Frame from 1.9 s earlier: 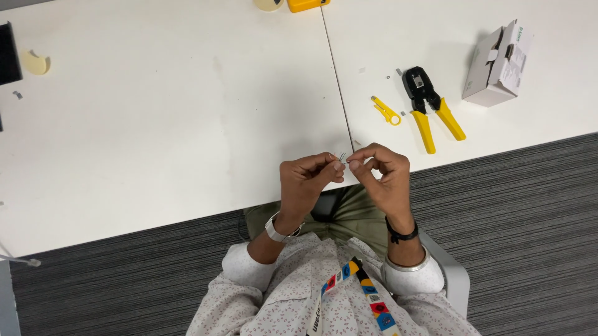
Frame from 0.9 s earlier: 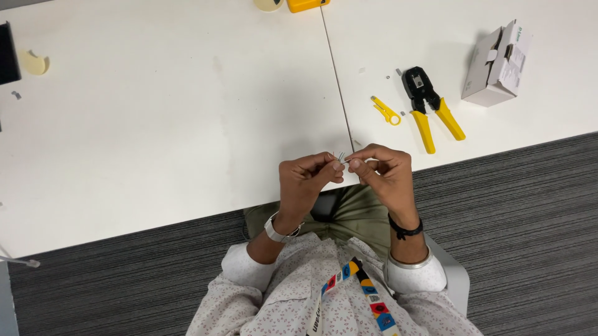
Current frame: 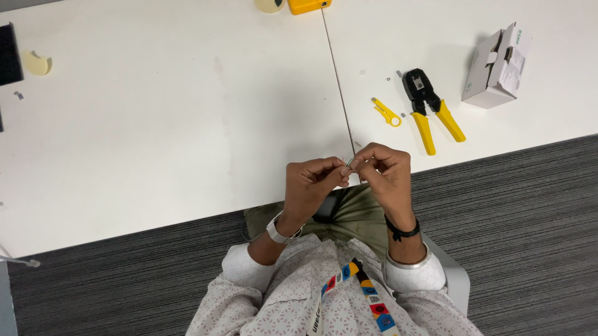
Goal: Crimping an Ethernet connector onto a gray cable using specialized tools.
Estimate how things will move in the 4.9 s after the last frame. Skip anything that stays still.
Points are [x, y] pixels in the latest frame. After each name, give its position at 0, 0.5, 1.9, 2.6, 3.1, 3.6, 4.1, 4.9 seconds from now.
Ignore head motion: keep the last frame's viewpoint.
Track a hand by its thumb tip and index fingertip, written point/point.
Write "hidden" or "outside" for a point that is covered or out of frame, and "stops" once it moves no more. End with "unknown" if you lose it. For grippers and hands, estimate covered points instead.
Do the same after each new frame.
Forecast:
gray Ethernet cable: [348, 165] [344, 164] [346, 167] [345, 165] [350, 169] [349, 176] [343, 179] [258, 161]
left hand: [343, 169]/[347, 164] [341, 165]/[345, 163] [343, 170]/[346, 165] [340, 168]/[344, 162] [346, 172]/[348, 168] [346, 180]/[350, 179] [347, 182]/[348, 180] [265, 126]/[268, 128]
right hand: [358, 164]/[354, 165] [358, 159]/[355, 162] [354, 163]/[355, 161] [355, 167]/[355, 153] [354, 165]/[356, 151] [351, 171]/[349, 159] [344, 176]/[347, 175] [210, 253]/[198, 247]

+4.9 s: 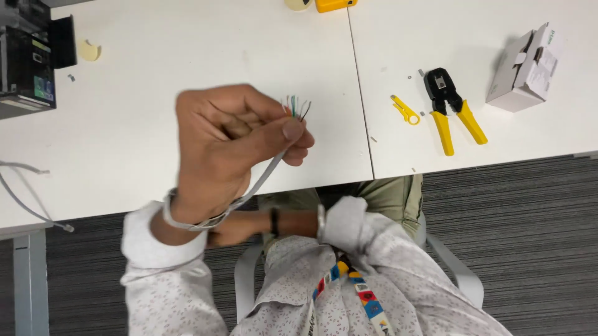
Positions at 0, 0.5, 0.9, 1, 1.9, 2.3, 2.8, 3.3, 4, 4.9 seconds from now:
gray Ethernet cable: [278, 159] [214, 100] [146, 98] [120, 126] [150, 134] [153, 132] [153, 133] [149, 133] [144, 135] [143, 136]
left hand: [293, 121]/[295, 123] [563, 233]/[544, 217] [356, 136]/[357, 128] [339, 137]/[339, 130] [354, 145]/[355, 149] [356, 146]/[356, 148] [354, 146]/[356, 146] [351, 146]/[353, 145] [352, 155]/[356, 154] [352, 156]/[355, 156]
right hand: [226, 247]/[215, 240] [214, 166]/[196, 156] [229, 71]/[203, 54] [238, 66]/[212, 49] [360, 140]/[358, 141] [360, 140]/[358, 143] [362, 145]/[361, 144] [367, 143]/[361, 145] [364, 149]/[359, 150] [368, 139]/[361, 147]

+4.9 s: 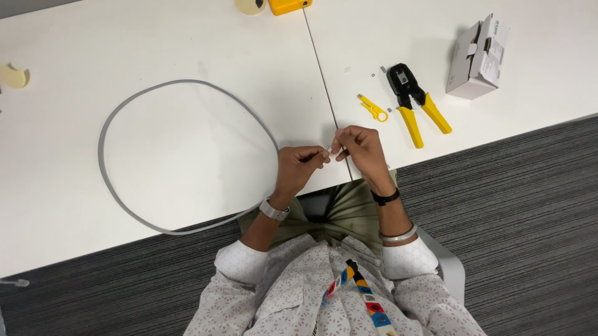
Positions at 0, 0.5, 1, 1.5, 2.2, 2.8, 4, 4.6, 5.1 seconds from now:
white cardboard box: [477, 59] [477, 59] [477, 59] [477, 59] [477, 59] [484, 61] [455, 58] stops
left hand: [325, 154]/[328, 153] [320, 148]/[324, 146] [320, 148]/[323, 147] [322, 150]/[327, 149] [321, 144]/[324, 145] [321, 146]/[324, 145] [318, 144]/[321, 143] [317, 144]/[320, 145] [324, 148]/[327, 148]
right hand: [339, 136]/[333, 144] [332, 148]/[330, 147] [332, 146]/[329, 147] [334, 147]/[331, 147] [462, 77]/[518, 53] [500, 69]/[491, 74] [457, 52]/[455, 53] [450, 63]/[450, 61] [385, 116]/[381, 109]

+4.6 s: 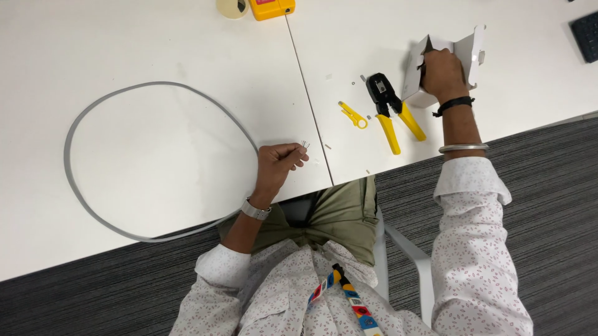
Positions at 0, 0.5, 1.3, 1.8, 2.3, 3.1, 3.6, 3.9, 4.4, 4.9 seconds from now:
gray Ethernet cable: [67, 161] [72, 157] [74, 153] [76, 153] [75, 154] [78, 155] stops
clear RJ45 connector: hidden [363, 130] [337, 154] [340, 156] [340, 159] [338, 158] [339, 158] [335, 160] stops
left hand: [303, 149]/[306, 149] [310, 153]/[313, 153] [317, 157]/[319, 157] [319, 160]/[321, 159] [320, 165]/[321, 165] [321, 167]/[320, 168] stops
right hand: [430, 73]/[431, 71] [369, 123]/[366, 116] [344, 147]/[335, 145] [328, 158]/[325, 155] [327, 160]/[326, 160] [327, 159]/[321, 156] [326, 158]/[324, 160] [330, 161]/[325, 154] [334, 167]/[340, 159] [336, 164]/[337, 155]

